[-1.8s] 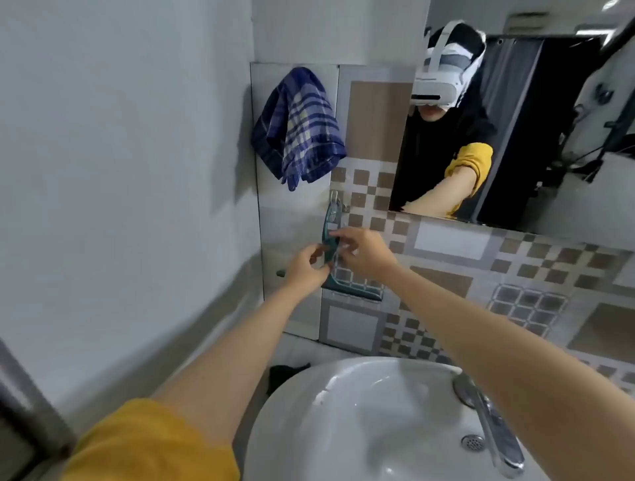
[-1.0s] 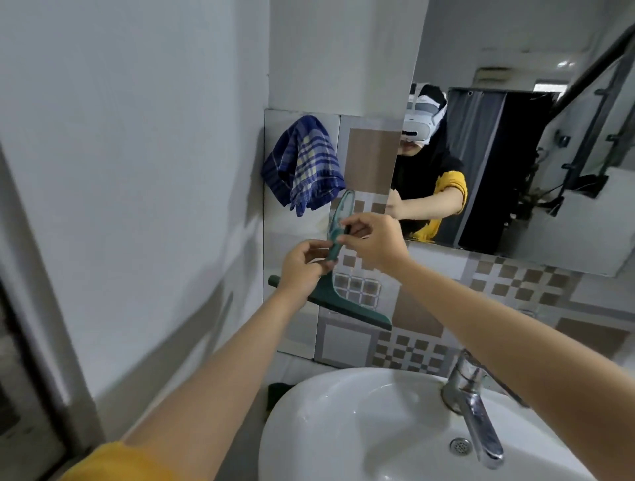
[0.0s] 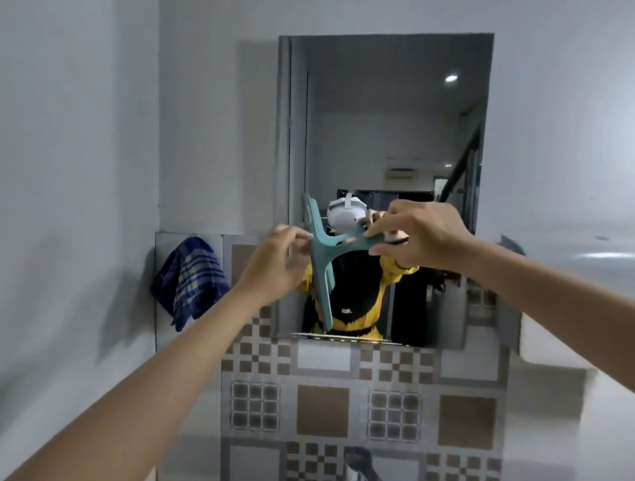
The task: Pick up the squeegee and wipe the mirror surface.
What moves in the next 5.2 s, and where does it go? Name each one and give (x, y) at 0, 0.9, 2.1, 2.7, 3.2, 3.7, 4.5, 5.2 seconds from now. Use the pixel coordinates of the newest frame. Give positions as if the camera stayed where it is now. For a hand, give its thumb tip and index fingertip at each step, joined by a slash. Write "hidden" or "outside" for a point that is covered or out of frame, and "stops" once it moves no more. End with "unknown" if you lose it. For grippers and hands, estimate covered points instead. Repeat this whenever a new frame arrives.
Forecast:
teal squeegee: (337, 250) (291, 84) (358, 92) (418, 92) (478, 89) (465, 113) (312, 144) (302, 158)
left hand: (313, 258)/(312, 240) (280, 225)/(278, 178) (273, 231)/(279, 180) (268, 231)/(279, 181) (272, 231)/(276, 182) (272, 231)/(276, 184) (280, 228)/(274, 182) (283, 256)/(275, 210)
right hand: (370, 251)/(367, 235) (311, 73)/(310, 60) (385, 90)/(383, 77) (450, 85)/(449, 73) (515, 87)/(518, 81) (475, 136)/(485, 137) (304, 151)/(313, 156) (314, 180)/(324, 174)

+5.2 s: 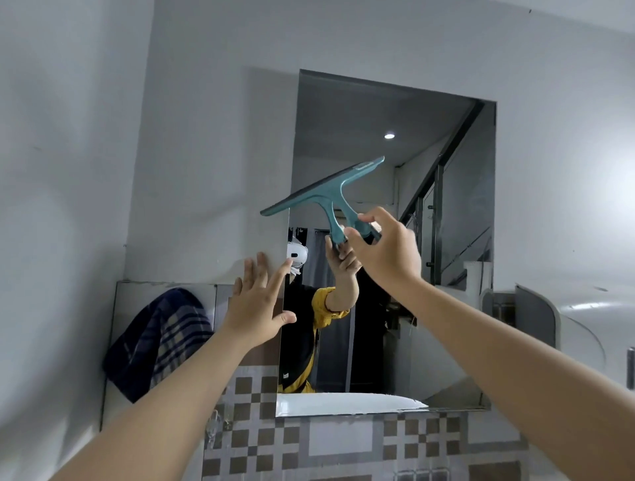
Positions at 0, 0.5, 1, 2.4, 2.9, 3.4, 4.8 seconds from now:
teal squeegee: (337, 198) (394, 210) (467, 229) (347, 256) (334, 266) (379, 266) (457, 326)
left hand: (296, 311)/(288, 255) (294, 315)/(287, 257) (294, 315)/(286, 258) (278, 355)/(281, 290) (289, 364)/(282, 300) (288, 370)/(282, 306) (286, 371)/(281, 306)
right hand: (351, 225)/(360, 219) (420, 237)/(426, 224) (492, 259)/(498, 254) (327, 270)/(339, 281) (330, 305)/(341, 303) (402, 304)/(410, 290) (458, 355)/(468, 358)

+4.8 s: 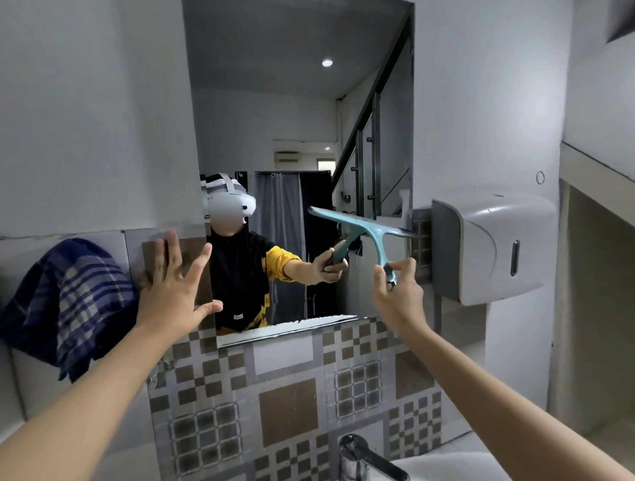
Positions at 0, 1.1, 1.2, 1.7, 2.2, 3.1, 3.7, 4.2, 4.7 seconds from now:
teal squeegee: (377, 240) (258, 264) (262, 262) (295, 261) (336, 265) (392, 300) (374, 323) (316, 337) (262, 354)
left hand: (222, 307)/(206, 245) (222, 342)/(206, 283) (222, 339)/(207, 283) (222, 337)/(207, 285) (221, 337)/(207, 285) (218, 338)/(205, 287) (219, 339)/(206, 287) (216, 339)/(208, 286) (198, 351)/(190, 284)
right hand: (378, 265)/(387, 267) (254, 300)/(267, 299) (266, 305)/(277, 299) (317, 298)/(326, 283) (363, 300)/(370, 284) (401, 335)/(409, 331) (376, 344)/(382, 352) (311, 354)/(316, 363) (254, 383)/(261, 390)

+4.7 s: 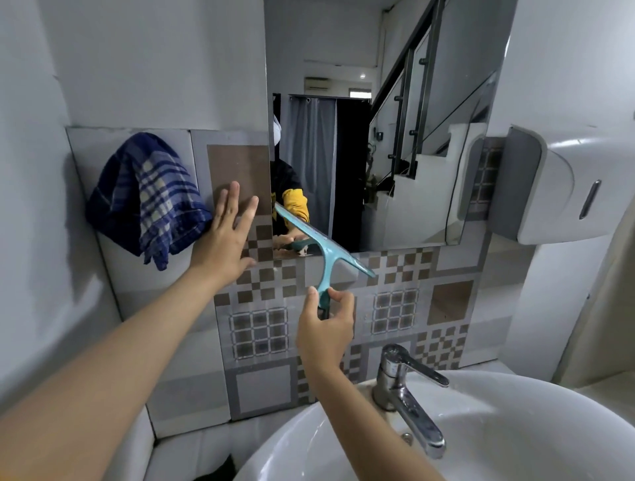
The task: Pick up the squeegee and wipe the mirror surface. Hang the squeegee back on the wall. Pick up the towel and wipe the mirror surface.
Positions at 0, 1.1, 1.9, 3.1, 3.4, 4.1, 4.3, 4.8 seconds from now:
teal squeegee: (329, 261) (319, 317) (258, 319) (224, 329) stops
blue plaid towel: (148, 198) (148, 198) (148, 198) (148, 198) (160, 198) (147, 179) (162, 198) (246, 199)
left hand: (256, 258)/(251, 193) (325, 301)/(331, 278) (271, 318)/(267, 284) (172, 270)/(171, 265) (123, 191)/(114, 191) (70, 141)/(110, 132) (62, 125)/(102, 120) (213, 133)/(211, 88)
right hand: (313, 289)/(321, 295) (351, 351)/(353, 331) (281, 263)/(284, 232) (212, 227)/(211, 216) (174, 152)/(177, 139) (137, 124)/(131, 89) (156, 131)/(149, 107) (281, 165)/(272, 124)

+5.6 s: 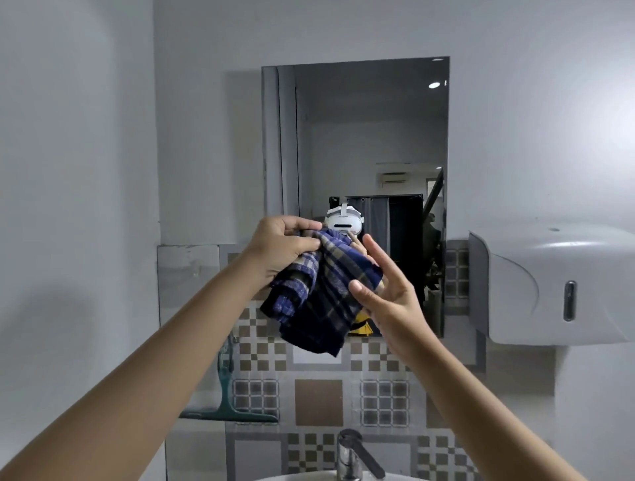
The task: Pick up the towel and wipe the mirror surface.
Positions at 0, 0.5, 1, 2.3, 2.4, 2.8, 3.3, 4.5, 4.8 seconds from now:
blue plaid towel: (322, 290) (373, 277) (428, 97) (279, 85) (264, 92) (299, 110) (385, 111) (340, 149) (293, 150)
left hand: (317, 247)/(322, 230) (349, 245)/(357, 227) (312, 182)/(290, 161) (277, 222)/(262, 163) (277, 222)/(263, 163) (276, 223)/(263, 165) (276, 224)/(260, 164) (270, 239)/(263, 195) (270, 254)/(260, 203)
right hand: (346, 284)/(360, 237) (389, 262)/(389, 235) (405, 99)/(439, 43) (253, 105)/(247, 72) (243, 114)/(232, 85) (286, 134)/(275, 107) (364, 125)/(370, 94) (311, 160)/(322, 131) (271, 172)/(271, 141)

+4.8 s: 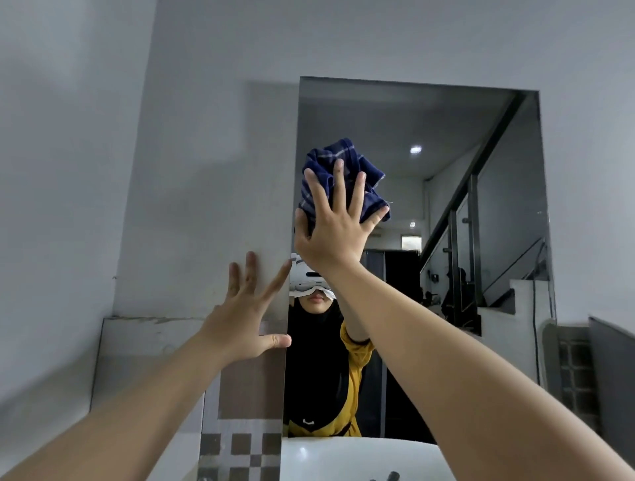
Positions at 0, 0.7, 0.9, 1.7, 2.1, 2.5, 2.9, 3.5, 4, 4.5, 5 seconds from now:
blue plaid towel: (341, 184) (403, 214) (479, 214) (452, 245) (359, 228) (329, 241) (371, 256) (521, 276) (436, 291) (310, 277) (354, 309)
left hand: (294, 339)/(288, 259) (297, 342)/(291, 265) (294, 341)/(289, 265) (292, 333)/(293, 274) (294, 380)/(291, 307) (290, 380)/(287, 312) (288, 383)/(288, 310) (290, 383)/(282, 310) (288, 378)/(285, 311) (299, 413)/(282, 344) (295, 419)/(284, 349)
right hand: (304, 213)/(309, 170) (379, 255)/(373, 216) (448, 244)/(452, 205) (405, 264)/(426, 226) (317, 261)/(326, 219) (309, 286)/(297, 248) (360, 303)/(341, 268) (485, 310)/(489, 270) (388, 323)/(404, 280) (286, 325)/(278, 281) (352, 357)/(328, 325)

